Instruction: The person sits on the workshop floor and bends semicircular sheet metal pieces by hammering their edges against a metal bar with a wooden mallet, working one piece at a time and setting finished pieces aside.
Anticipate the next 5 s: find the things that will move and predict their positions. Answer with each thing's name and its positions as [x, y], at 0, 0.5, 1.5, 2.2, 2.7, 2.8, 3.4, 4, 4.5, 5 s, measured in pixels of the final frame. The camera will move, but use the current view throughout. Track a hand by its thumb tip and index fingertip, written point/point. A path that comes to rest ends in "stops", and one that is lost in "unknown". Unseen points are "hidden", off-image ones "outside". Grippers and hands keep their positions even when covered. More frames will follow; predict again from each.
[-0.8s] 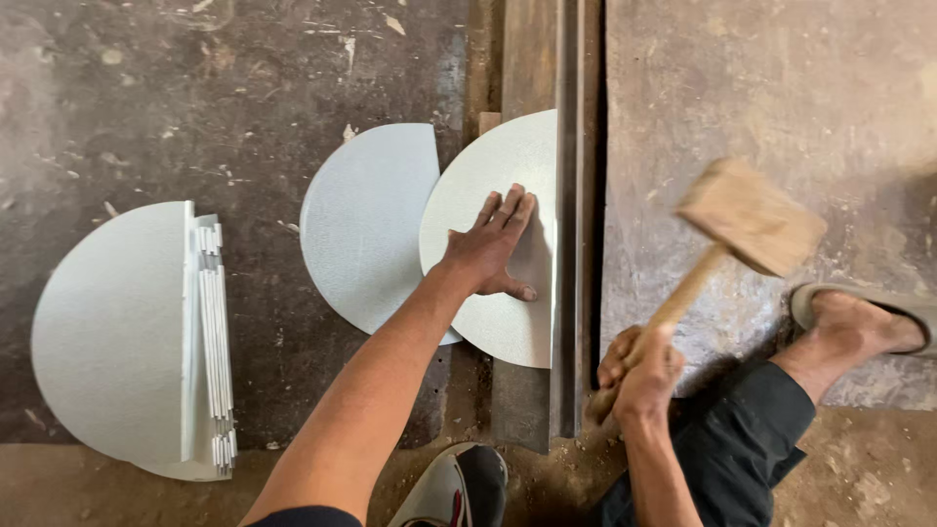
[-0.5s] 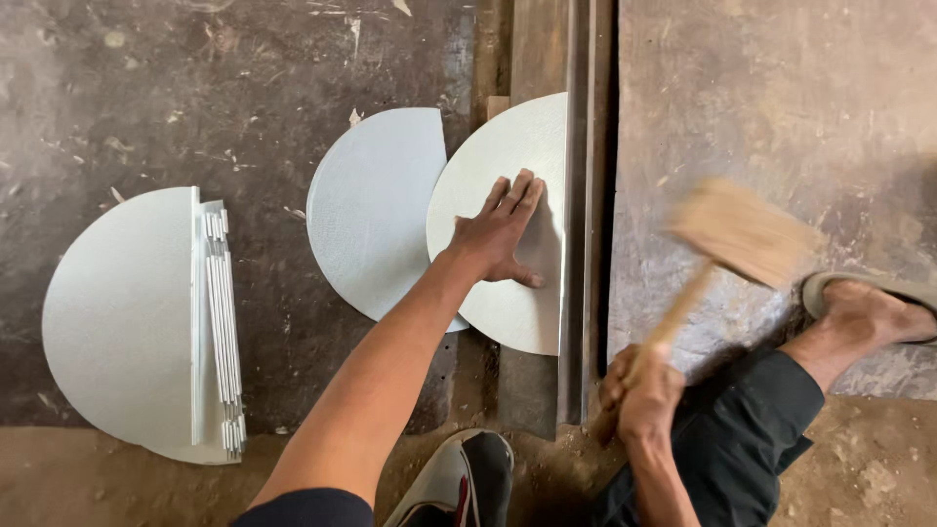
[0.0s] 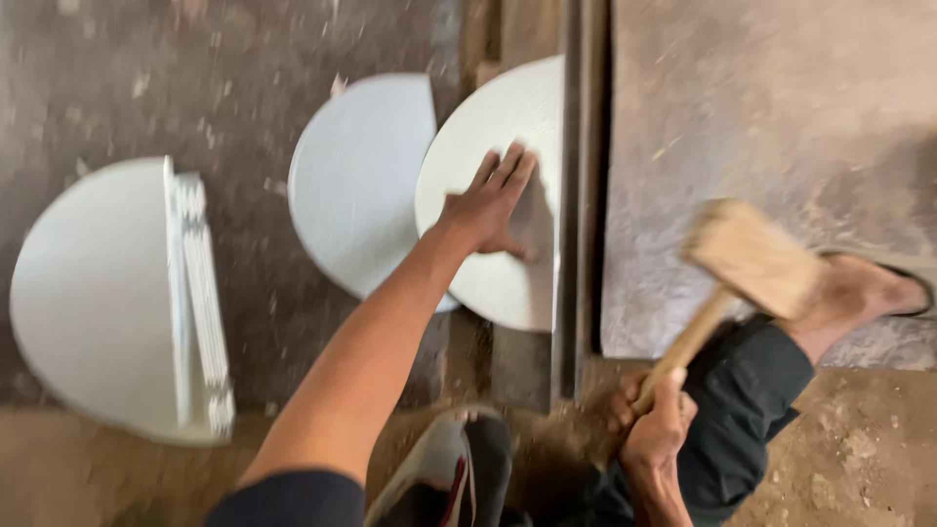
wooden mallet: [725, 293] [664, 326] [643, 356] outside [794, 420] [654, 352] [647, 378] [600, 271] [640, 164] [651, 56]
left hand: [526, 268]/[531, 154] [521, 271]/[530, 160] [507, 246]/[575, 193] [511, 250]/[574, 193] [515, 256]/[574, 194] [512, 257]/[569, 197] [510, 261]/[559, 202] [536, 277]/[565, 209] [539, 285]/[575, 212] [541, 282]/[572, 217]
right hand: [655, 373]/[627, 390] [633, 416]/[611, 439] [611, 447]/[601, 472] [703, 475]/[676, 471] [663, 477]/[640, 474] [625, 450]/[614, 459] [634, 461]/[604, 499] [598, 348]/[586, 387] [626, 268]/[610, 294] [638, 202]/[634, 235]

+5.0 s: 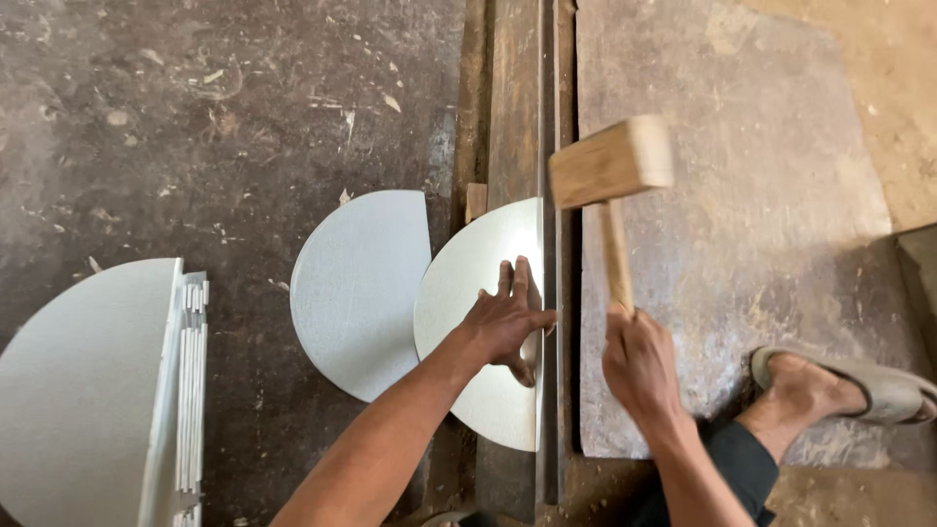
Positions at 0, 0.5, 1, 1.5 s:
wooden mallet: [611, 202] [606, 277] [671, 232] [795, 246]
right hand: [608, 317]/[607, 345] [620, 381]/[609, 401] [625, 342]/[609, 360] [652, 317]/[622, 337]

